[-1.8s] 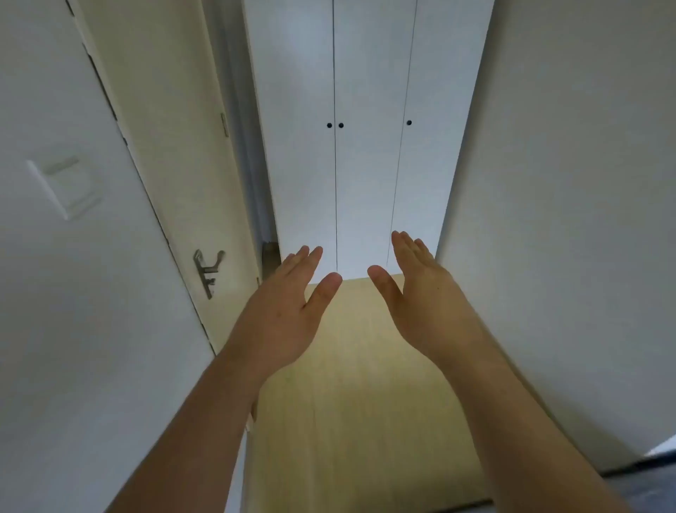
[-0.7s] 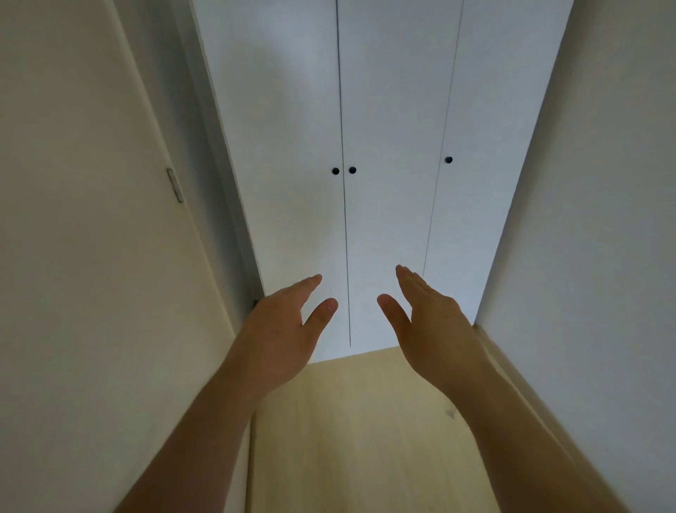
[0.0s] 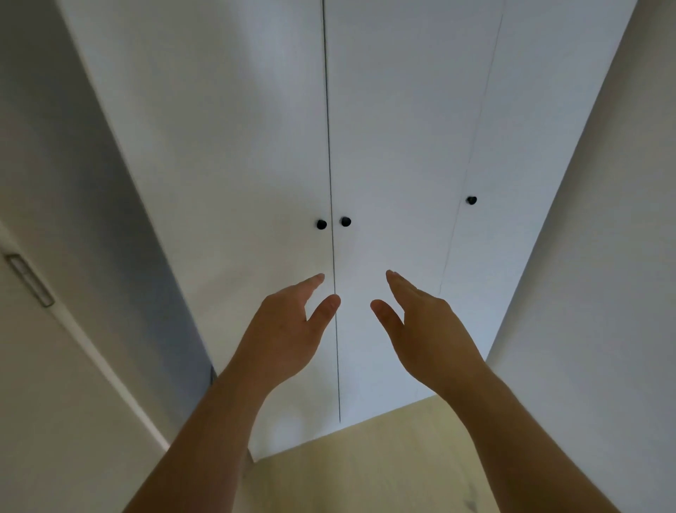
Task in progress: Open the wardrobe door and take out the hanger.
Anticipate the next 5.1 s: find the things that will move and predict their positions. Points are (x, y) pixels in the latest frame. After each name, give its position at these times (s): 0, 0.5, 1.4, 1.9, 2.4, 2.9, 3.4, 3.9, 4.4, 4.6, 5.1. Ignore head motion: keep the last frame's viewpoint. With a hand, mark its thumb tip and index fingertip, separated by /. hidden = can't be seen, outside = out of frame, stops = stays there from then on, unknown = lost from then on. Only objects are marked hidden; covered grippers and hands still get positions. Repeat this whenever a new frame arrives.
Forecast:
white wardrobe door: (245, 217) (245, 217) (263, 233) (260, 264) (184, 300) (114, 305) (131, 264) (131, 264) (131, 264) hidden hidden
white wardrobe door: (395, 212) (395, 212) (395, 212) (395, 212) (395, 212) (395, 212) (395, 212) (395, 212) (389, 209) (395, 216) (422, 215)
left hand: (336, 294)/(322, 269) (339, 233)/(328, 217) (329, 247)/(332, 234) (280, 295)/(291, 285) (168, 360)/(169, 347) (31, 397)/(36, 410) (272, 255)/(281, 260) (339, 205)/(342, 208) (330, 195)/(340, 200) (345, 204)/(352, 207) (389, 216)/(396, 228)
right hand: (376, 300)/(389, 267) (366, 227)/(368, 212) (336, 232)/(329, 232) (321, 286)/(310, 279) (203, 360)/(182, 356) (117, 385)/(93, 376) (288, 273)/(277, 271) (372, 227)/(365, 220) (357, 220)/(356, 217) (367, 225)/(362, 229) (410, 247)/(410, 249)

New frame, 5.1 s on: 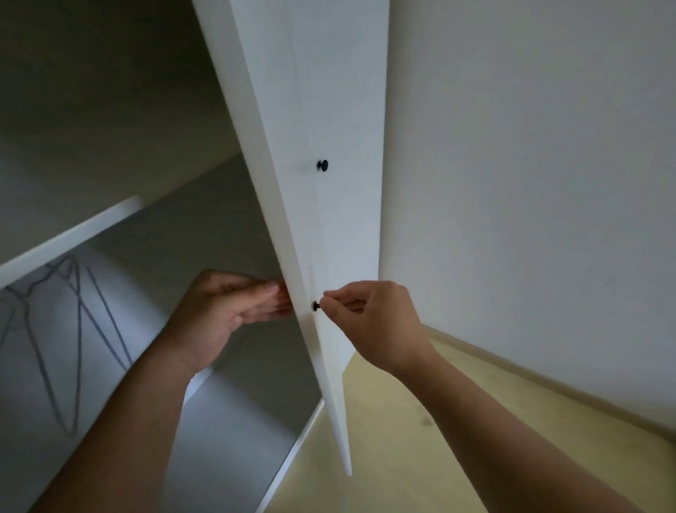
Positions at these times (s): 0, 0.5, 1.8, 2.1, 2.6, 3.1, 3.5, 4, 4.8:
white wardrobe door: (296, 222) (375, 181) (417, 225) stops
left hand: (277, 287)/(288, 284) (421, 241)/(434, 240) outside/(661, 325) outside outside unknown
right hand: (324, 299)/(322, 299) (462, 283)/(439, 259) (670, 302)/(653, 298) outside unknown

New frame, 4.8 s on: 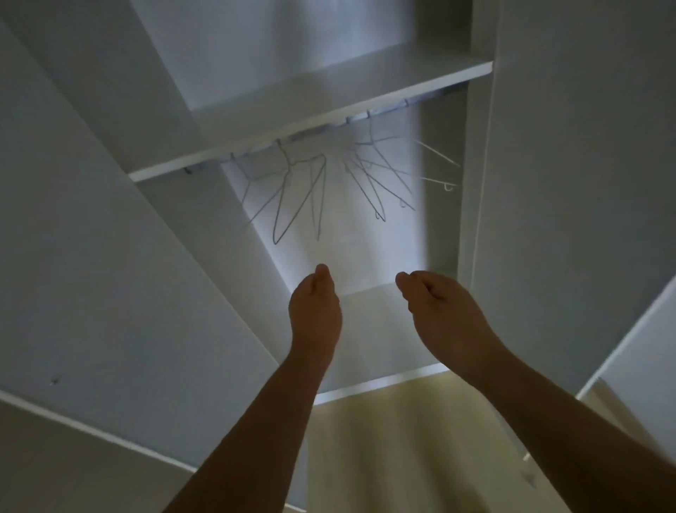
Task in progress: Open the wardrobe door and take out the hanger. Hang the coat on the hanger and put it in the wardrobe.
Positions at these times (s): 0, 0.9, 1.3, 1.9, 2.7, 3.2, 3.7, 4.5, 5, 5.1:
white wire hanger: (257, 193) (249, 200) (241, 202) (237, 282) hidden hidden hidden hidden hidden hidden
left hand: (321, 268)/(331, 297) (253, 217)/(253, 231) (254, 215)/(260, 222) (288, 308)/(292, 306) unknown
right hand: (401, 271)/(424, 304) (293, 194)/(299, 207) (293, 201)/(298, 214) (339, 309)/(347, 341) unknown

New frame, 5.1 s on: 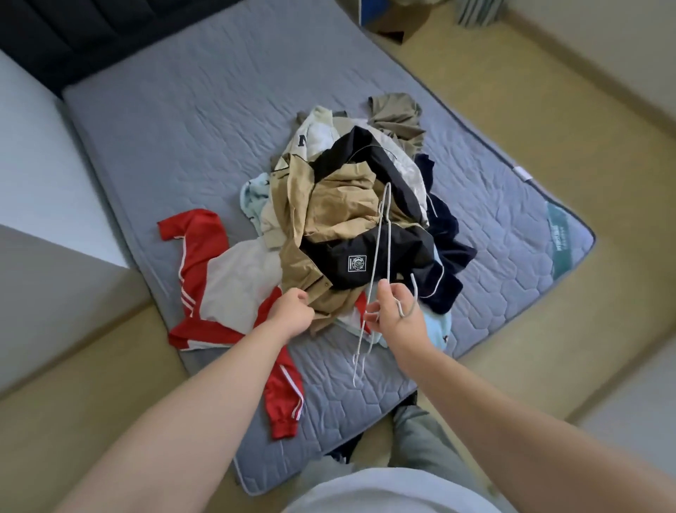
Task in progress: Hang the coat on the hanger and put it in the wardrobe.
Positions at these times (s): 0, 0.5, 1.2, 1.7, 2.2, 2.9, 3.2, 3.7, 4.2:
white wire hanger: (378, 280) (379, 265) (391, 255) (344, 262) (236, 275) (147, 198) (126, 154) (316, 107) (141, 174)
tan and black jacket: (343, 222) (343, 222) (349, 244) (304, 280) (225, 335) (264, 308) (299, 281) (275, 272) (218, 348)
left hand: (308, 313)/(306, 297) (315, 263)/(305, 246) (334, 283)/(322, 276) (214, 265)/(201, 245) outside (110, 332)/(143, 274) (227, 307)/(222, 292) (30, 267)/outside outside
right hand: (382, 280)/(375, 297) (385, 259)/(381, 280) (392, 239)/(387, 261) (320, 280)/(332, 276) (184, 304)/(215, 280) (162, 244)/(133, 223) (153, 237)/(131, 188) (252, 148)/(285, 112) (172, 303)/(165, 232)

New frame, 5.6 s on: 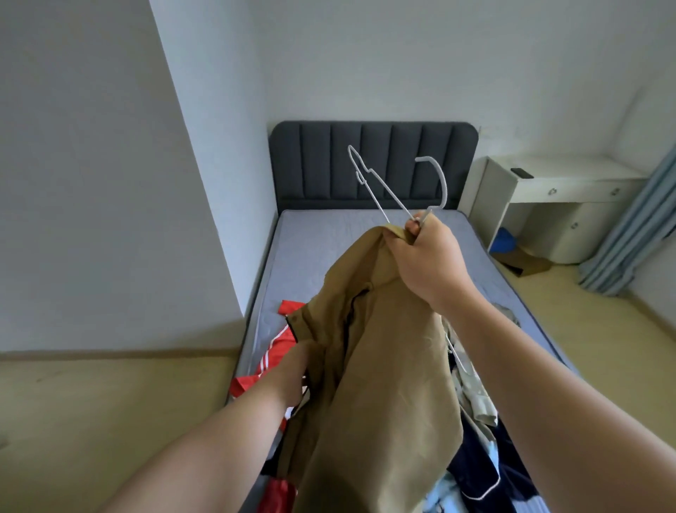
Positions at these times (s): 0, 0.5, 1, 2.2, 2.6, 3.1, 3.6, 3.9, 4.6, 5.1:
white wire hanger: (412, 233) (484, 255) (467, 289) (373, 368) (357, 368) (336, 340) (314, 309) (301, 315) (307, 290) (302, 301)
tan and black jacket: (375, 376) (387, 381) (378, 361) (307, 407) (326, 379) (306, 356) (284, 328) (308, 318) (289, 334) (289, 360)
left hand: (314, 346)/(314, 358) (336, 312)/(333, 299) (335, 246)/(343, 244) (289, 290)/(280, 299) (328, 281)/(325, 276) (356, 306)/(357, 294) (348, 264)/(348, 257) (309, 258)/(318, 256) (230, 260)/(240, 207) (279, 286)/(271, 269)
right hand: (392, 231)/(412, 242) (467, 241)/(481, 259) (451, 280)/(463, 299) (372, 336)/(390, 361) (359, 318)/(362, 349) unknown

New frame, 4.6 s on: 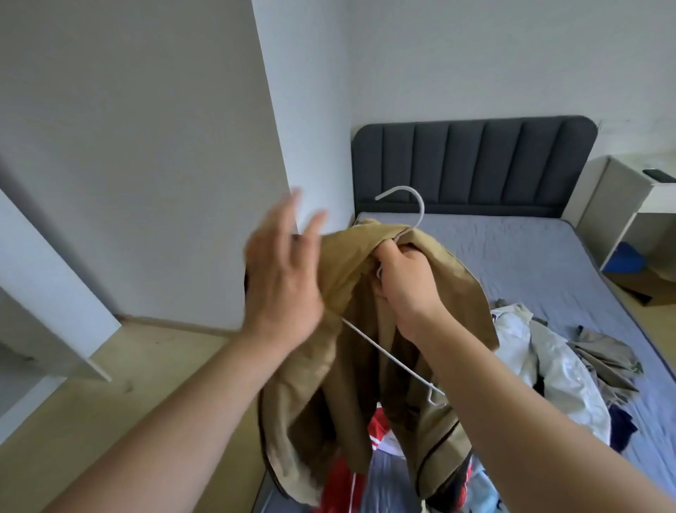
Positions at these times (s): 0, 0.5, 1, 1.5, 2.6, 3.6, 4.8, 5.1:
white wire hanger: (375, 301) (369, 311) (364, 330) (265, 343) outside outside outside outside
tan and black jacket: (354, 344) (352, 369) (331, 389) (277, 411) outside outside outside outside
left hand: (304, 266)/(317, 216) (347, 294)/(342, 276) (359, 298)/(343, 287) (260, 313)/(215, 319) outside outside outside outside
right hand: (374, 244)/(368, 265) (359, 266)/(349, 284) (401, 379)/(402, 357) (339, 384)/(343, 382) outside outside outside outside

